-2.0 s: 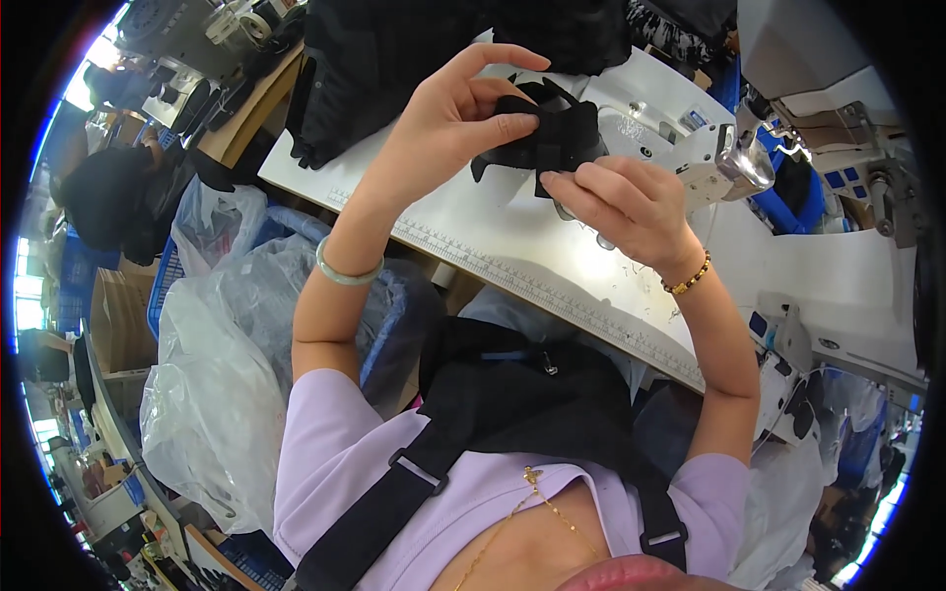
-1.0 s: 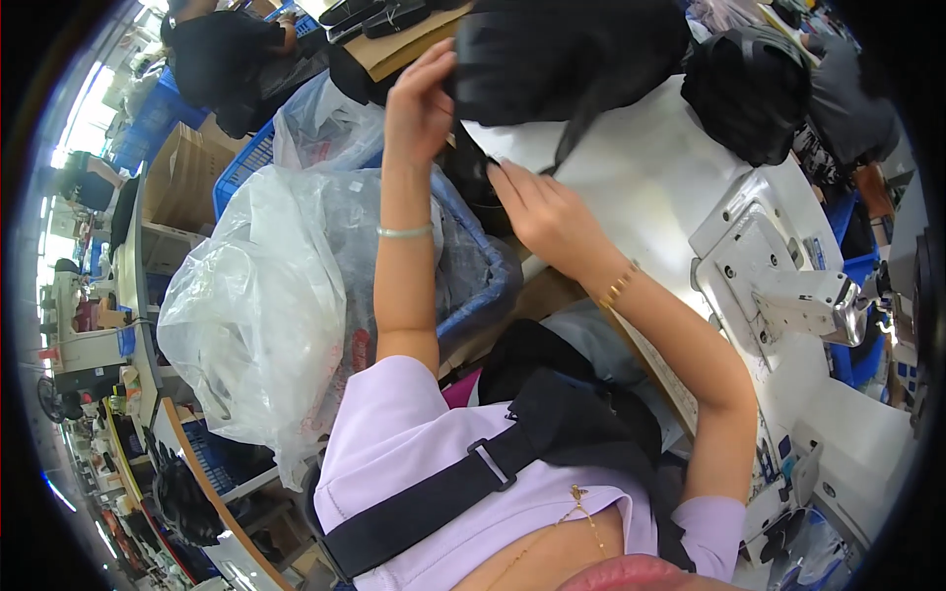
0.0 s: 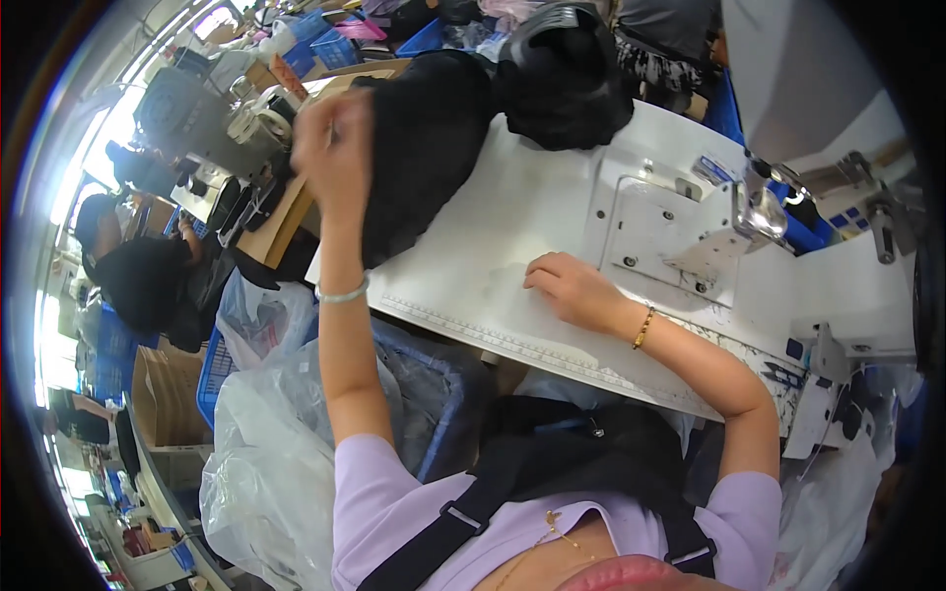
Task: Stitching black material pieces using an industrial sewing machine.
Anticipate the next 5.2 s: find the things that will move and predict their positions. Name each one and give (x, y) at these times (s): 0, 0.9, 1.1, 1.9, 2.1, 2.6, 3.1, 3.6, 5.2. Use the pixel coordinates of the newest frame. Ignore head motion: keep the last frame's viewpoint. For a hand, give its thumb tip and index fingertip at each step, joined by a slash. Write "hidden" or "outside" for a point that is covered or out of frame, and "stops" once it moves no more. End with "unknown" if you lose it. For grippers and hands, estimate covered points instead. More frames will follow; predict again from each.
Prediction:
black shoe upper piece: hidden (655, 228) (676, 230) (684, 226) stops
left hand: (357, 104)/(351, 97) (657, 193)/(644, 198) (670, 158)/(660, 179) (685, 149)/(688, 158) (663, 166)/(666, 163) (614, 243)/(629, 243) (617, 231)/(631, 231) (612, 231)/(628, 228) (642, 228)/(653, 229)
right hand: (547, 291)/(533, 286) (674, 271)/(657, 257) (699, 254)/(687, 256) (738, 237)/(723, 242) (800, 197)/(807, 193) (770, 124)/(785, 122) (768, 131)/(779, 131) unknown

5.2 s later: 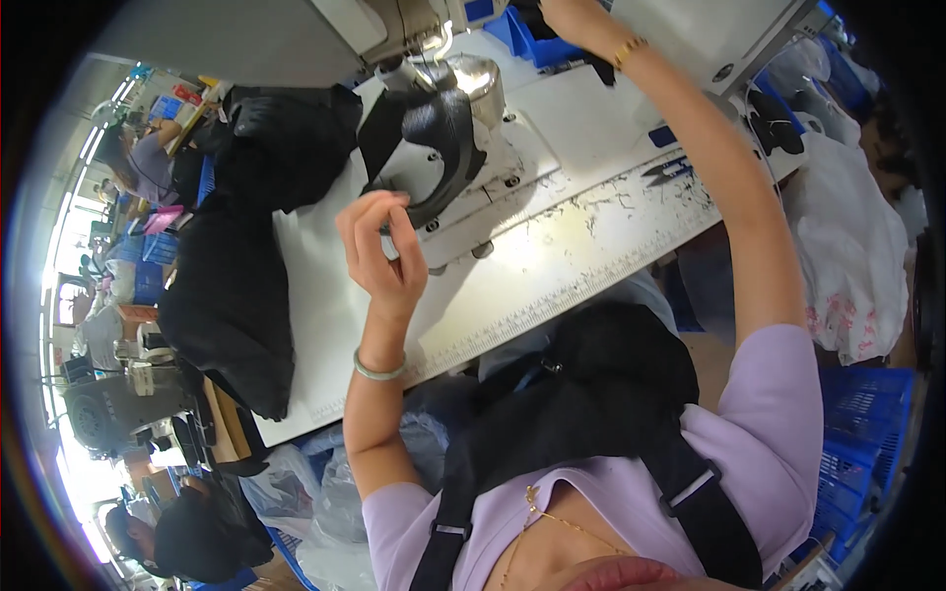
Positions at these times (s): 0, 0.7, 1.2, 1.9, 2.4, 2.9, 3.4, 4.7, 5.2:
bunch of black webbing strips: (591, 56) (575, 120) (589, 112) stops
single black webbing strip: hidden hidden hidden hidden (573, 146) (529, 181) (543, 208) (529, 228) (507, 227)
left hand: (393, 209)/(397, 203) (544, 232)/(551, 199) (569, 141)/(556, 93) (427, 274)/(433, 246) (428, 239)/(408, 221) (507, 183)/(533, 190) (530, 219)/(528, 211) (522, 241)/(519, 212) (497, 229)/(494, 213)
right hand: (555, 10)/(559, 10) (584, 149)/(588, 80) (605, 159)/(617, 122) (561, 147)/(563, 141) (567, 157)/(575, 139) (570, 188)/(555, 173) (572, 217)/(559, 206) (539, 221)/(532, 213) (517, 214)/(510, 203)

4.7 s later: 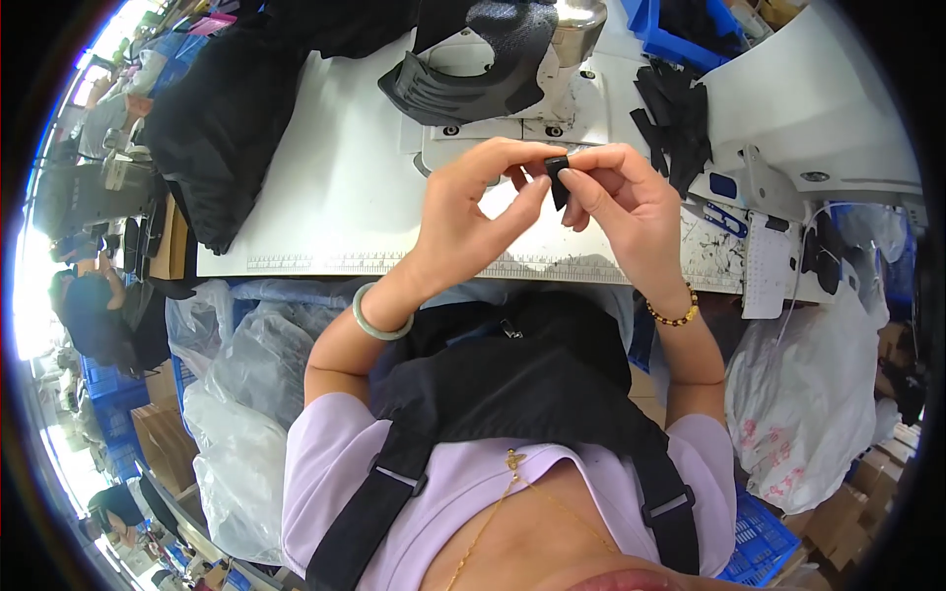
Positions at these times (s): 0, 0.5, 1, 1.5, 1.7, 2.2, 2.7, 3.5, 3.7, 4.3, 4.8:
single black webbing strip: (557, 179) (536, 166) (515, 153) (526, 139) (519, 129) (486, 27) (539, 26) (528, 15) stops
left hand: (543, 187)/(557, 157) (525, 162)/(531, 146) (503, 147)/(507, 137) (499, 136)/(496, 140) (493, 128)/(492, 131) (452, 19)/(463, 31) (507, 20)/(504, 37) (495, 9)/(496, 22) (503, 17)/(494, 30) (495, 8)/(507, 10) (496, 8)/(503, 9)
right hand: (571, 179)/(569, 168) (553, 159)/(553, 145) (530, 162)/(540, 136) (542, 146)/(542, 97) (538, 158)/(535, 114) (551, 72)/(586, 73) (554, 50)/(594, 60) (539, 77)/(543, 25) (541, 76)/(544, 24) stops

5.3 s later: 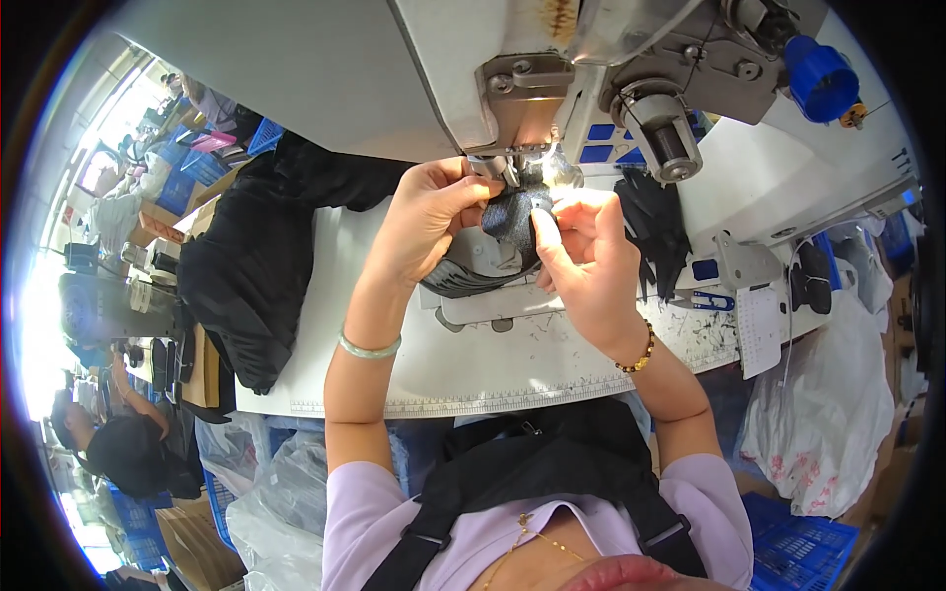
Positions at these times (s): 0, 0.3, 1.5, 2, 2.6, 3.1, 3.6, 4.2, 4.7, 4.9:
black shoe upper piece: (492, 241) (490, 241) (492, 248) (410, 294) (351, 320) (370, 332) (385, 335) (373, 333) (380, 325) (379, 316)
single black webbing strip: (517, 186) (515, 180) hidden (439, 254) (363, 288) (403, 302) (426, 344) (410, 356) (426, 360) (429, 358)
left hand: (486, 179)/(496, 178) (491, 166)/(501, 170) (484, 165)/(487, 176) (416, 247)/(404, 252) (349, 302)/(344, 255) (389, 294)/(380, 250) (392, 302)/(381, 261) (388, 347)/(411, 379) (417, 339)/(432, 334) (416, 339)/(431, 331)
right hand: (535, 226)/(561, 211) (544, 218)/(570, 206) (552, 214)/(584, 207) (473, 312)/(491, 290) (387, 300)/(380, 272) (421, 317)/(407, 301) (465, 335)/(429, 348) (425, 343)/(411, 335) (443, 320)/(441, 319) (452, 306)/(447, 309)

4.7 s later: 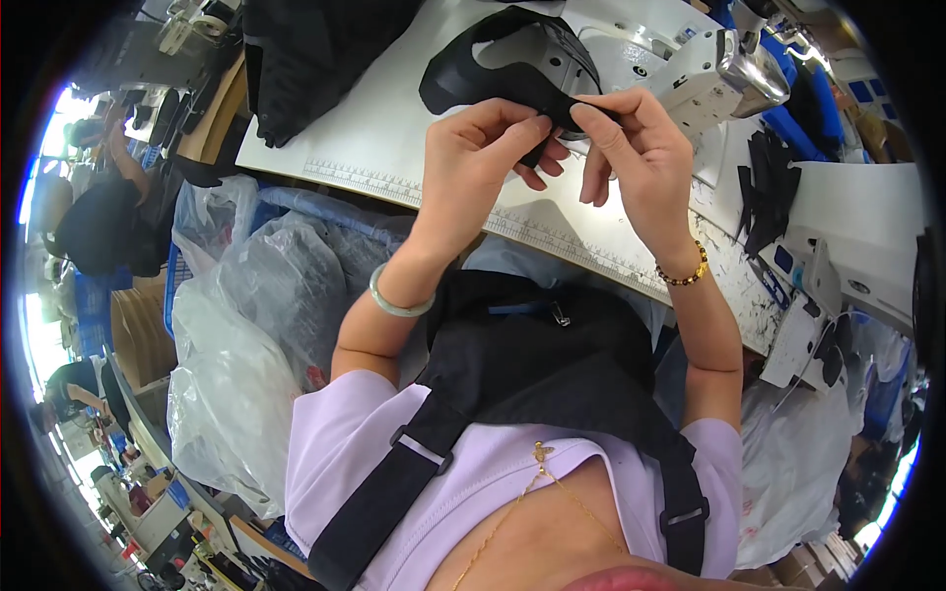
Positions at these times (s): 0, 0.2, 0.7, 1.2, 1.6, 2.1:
black shoe upper piece: (514, 77) (518, 68) (492, 95) (298, 200) (260, 186) hidden
large stack of black fabric pieces: (313, 56) (313, 56) (313, 56) (312, 38) (338, 38) (345, 15)
single black webbing strip: (535, 151) (540, 150) (545, 170) hidden hidden hidden
left hand: (540, 121)/(553, 128) (538, 120)/(556, 123) (495, 125)/(523, 153) (217, 100)/(225, 86) (242, 101)/(251, 97) (270, 62)/(272, 58)
right hand: (589, 114)/(580, 114) (606, 106)/(592, 109) (560, 165)/(561, 140) (343, 190)/(311, 173) (285, 185)/(266, 166) (308, 141)/(303, 129)

